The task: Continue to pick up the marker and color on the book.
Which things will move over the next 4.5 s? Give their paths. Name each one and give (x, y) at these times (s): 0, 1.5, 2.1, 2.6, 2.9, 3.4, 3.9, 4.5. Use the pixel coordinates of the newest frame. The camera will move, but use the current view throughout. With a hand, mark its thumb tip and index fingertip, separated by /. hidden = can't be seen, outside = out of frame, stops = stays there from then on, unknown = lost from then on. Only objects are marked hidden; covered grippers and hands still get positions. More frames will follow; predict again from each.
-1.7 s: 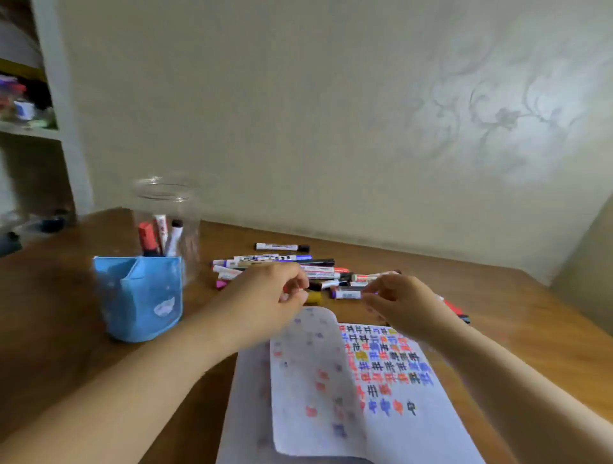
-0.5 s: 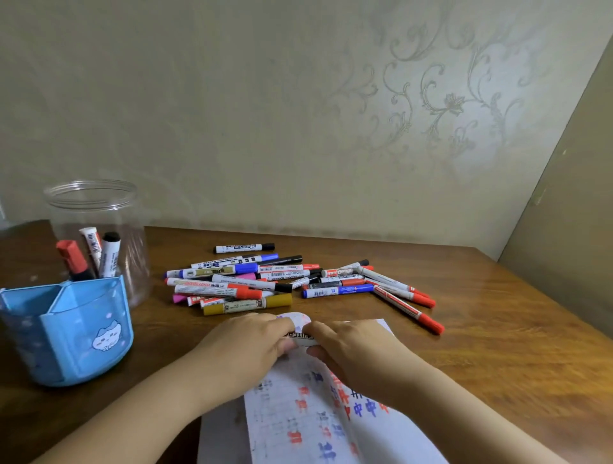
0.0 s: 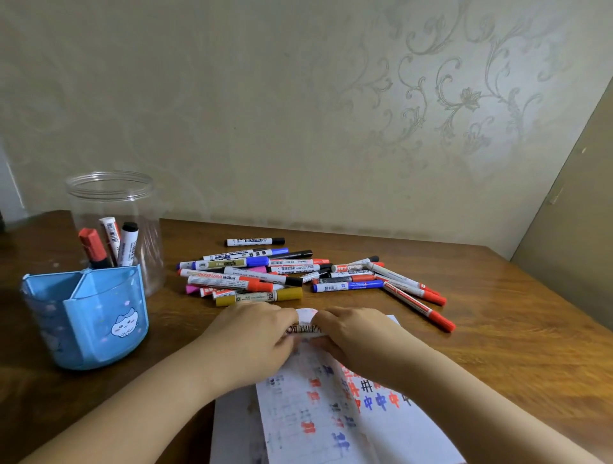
black whiteboard marker: (303, 328) (313, 327) (292, 306) (363, 325) (481, 329) (488, 372) (488, 375) (494, 377)
black marker cap: hidden hidden (332, 309) (336, 311) (339, 313) (346, 316) stops
left hand: (307, 323)/(304, 327) (318, 324)/(313, 329) (292, 302)/(298, 286) (368, 315)/(356, 309) (384, 321)/(378, 313) (384, 378)/(402, 378) (376, 381)/(404, 376) (376, 381)/(404, 380)
right hand: (308, 332)/(314, 325) (312, 337)/(307, 318) (338, 311)/(324, 292) (355, 322)/(348, 314) (436, 343)/(446, 342) (421, 364)/(443, 380) (424, 373)/(451, 391) (429, 374)/(456, 392)

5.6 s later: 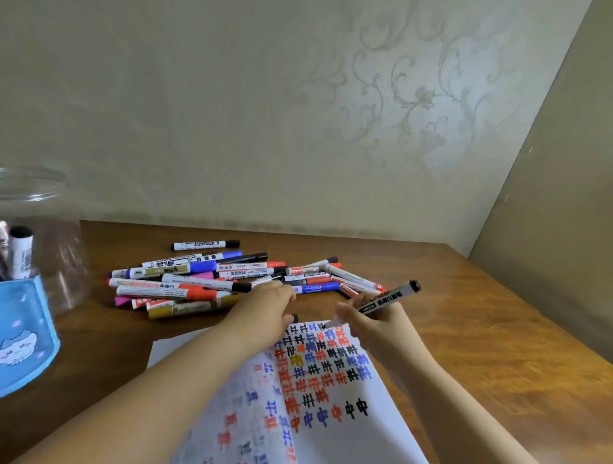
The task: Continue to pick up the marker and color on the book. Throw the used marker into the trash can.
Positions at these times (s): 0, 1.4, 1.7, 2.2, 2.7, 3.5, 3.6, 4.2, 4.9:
black whiteboard marker: (377, 302) (327, 300) (319, 298) (279, 309) outside hidden hidden hidden hidden
black marker cap: (293, 318) (249, 326) (247, 336) (207, 337) hidden hidden hidden hidden hidden
white marker with red tip: (349, 292) (349, 292) (349, 292) (349, 292) hidden hidden hidden hidden (368, 295)
left hand: (297, 310)/(299, 295) (251, 333)/(267, 315) (264, 330)/(274, 337) (231, 331)/(241, 329) unknown
right hand: (334, 304)/(340, 321) (275, 295)/(281, 314) (272, 288)/(272, 327) (286, 275)/(279, 292) outside unknown

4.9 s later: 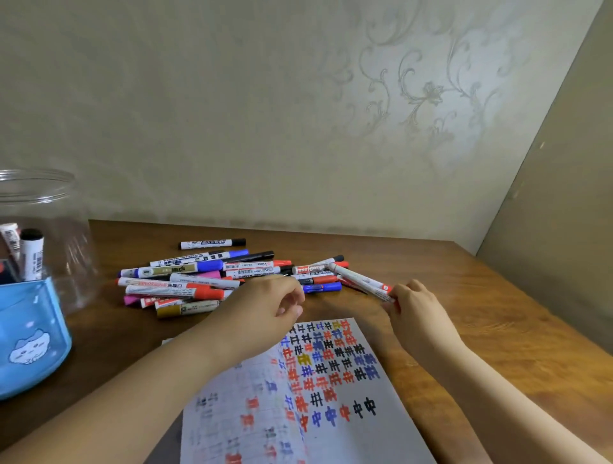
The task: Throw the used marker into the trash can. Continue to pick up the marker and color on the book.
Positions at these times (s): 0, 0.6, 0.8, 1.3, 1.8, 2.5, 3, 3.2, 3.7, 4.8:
white marker with red tip: (375, 295) (263, 333) (261, 334) (241, 309) (252, 310) (449, 361) (450, 384) (450, 385) (449, 384) (461, 375)
left hand: (304, 302)/(310, 299) (270, 323)/(271, 326) (271, 330)/(262, 343) (242, 303)/(247, 295) (257, 304)/(264, 291) (350, 392)/(348, 379) (350, 386)/(371, 377) (348, 386)/(369, 377) (346, 384)/(369, 378) (333, 371)/(350, 357)
right hand: (382, 294)/(386, 289) (261, 333)/(268, 328) (264, 345)/(270, 336) (313, 309)/(296, 297) (284, 292)/(278, 274) (383, 365)/(404, 376) (390, 374)/(412, 396) (389, 376)/(415, 398) (393, 376)/(421, 397) (396, 361)/(415, 380)

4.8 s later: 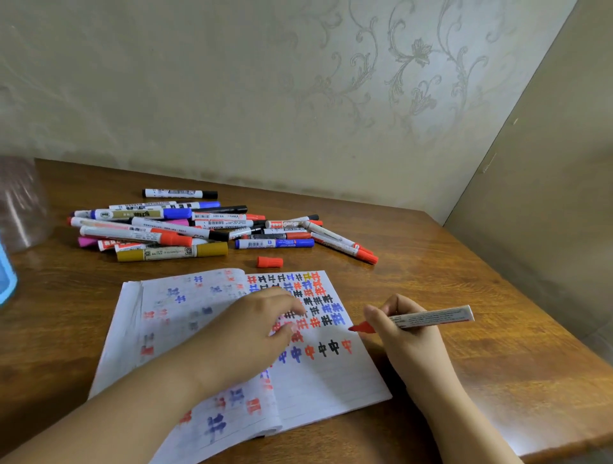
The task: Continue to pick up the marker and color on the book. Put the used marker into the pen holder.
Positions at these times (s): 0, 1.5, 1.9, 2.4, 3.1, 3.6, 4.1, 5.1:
white marker with red tip: (420, 319) (286, 227) (208, 232) (14, 125) outside stops
red marker cap: (270, 261) (225, 260) (146, 269) outside hidden hidden hidden hidden
white marker with red tip and red label: (342, 247) (342, 247) (342, 247) (342, 247) (342, 247) (342, 247) (338, 249) (181, 305)
left hand: (301, 313)/(318, 302) (217, 265)/(231, 270) (140, 274)/(155, 275) outside outside/(2, 258) (267, 261)/(269, 261) (253, 282)/(256, 275) (186, 295)/(189, 291)
right hand: (362, 307)/(378, 323) (229, 217)/(233, 255) (132, 233)/(142, 265) outside (21, 202)/(32, 194) (346, 255)/(343, 242) (350, 254)/(356, 247) (179, 313)/(180, 295)

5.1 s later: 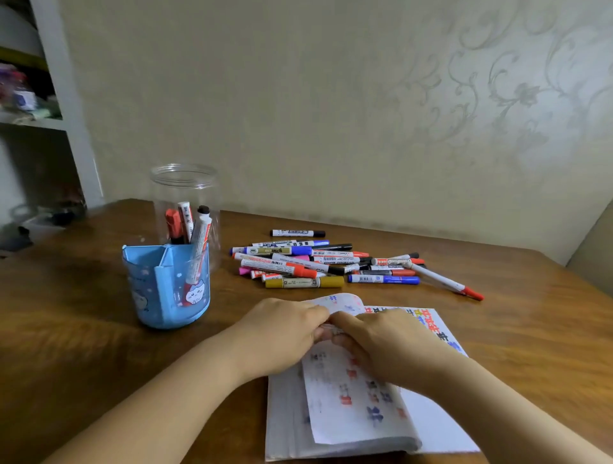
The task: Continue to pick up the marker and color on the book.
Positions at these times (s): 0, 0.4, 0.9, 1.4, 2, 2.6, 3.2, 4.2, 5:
white marker with red tip and red label: (328, 327) (317, 299) (290, 288) (366, 288) (511, 352) (481, 386) (480, 386) (469, 285) (494, 309)
red marker cap: hidden (371, 292) (355, 290) (358, 292) (361, 294) (361, 294) (361, 294) (362, 293) (379, 307)
left hand: (335, 319)/(332, 317) (318, 296)/(313, 293) (287, 287)/(290, 273) (373, 290)/(364, 291) (396, 372)/(395, 371) (385, 366)/(408, 374) (387, 367)/(406, 376) (358, 287)/(368, 276) (376, 304)/(371, 299)
right hand: (330, 333)/(324, 319) (364, 294)/(358, 286) (349, 291)/(340, 288) (378, 308)/(371, 298) (450, 348)/(463, 361) (419, 378)/(448, 402) (414, 378)/(445, 403) (421, 284)/(419, 288) (442, 294)/(444, 312)

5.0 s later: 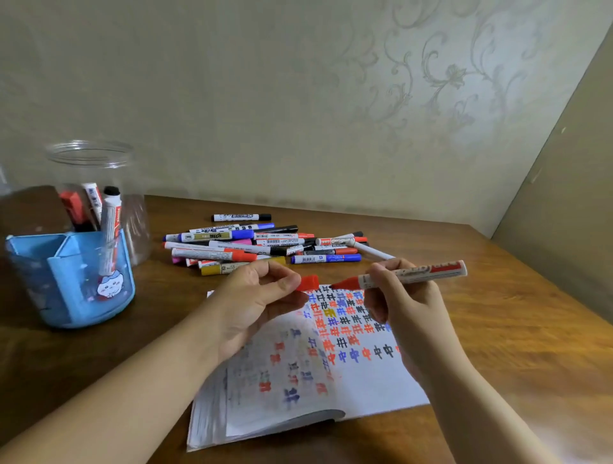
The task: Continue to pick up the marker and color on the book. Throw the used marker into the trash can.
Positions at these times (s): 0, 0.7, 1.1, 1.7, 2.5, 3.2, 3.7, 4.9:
white marker with red tip and red label: (407, 276) (384, 279) (364, 277) outside hidden hidden hidden hidden
red marker cap: (306, 283) (330, 309) (319, 312) outside hidden hidden hidden hidden
blue-capped marker: (326, 258) (326, 258) (326, 258) (326, 258) (326, 258) (326, 258) (322, 260) (309, 294)
left hand: (303, 281)/(300, 276) (325, 318)/(334, 313) (323, 313)/(333, 323) outside unknown
right hand: (366, 266)/(366, 283) (338, 277)/(341, 294) (320, 285)/(320, 302) outside/(8, 384) unknown

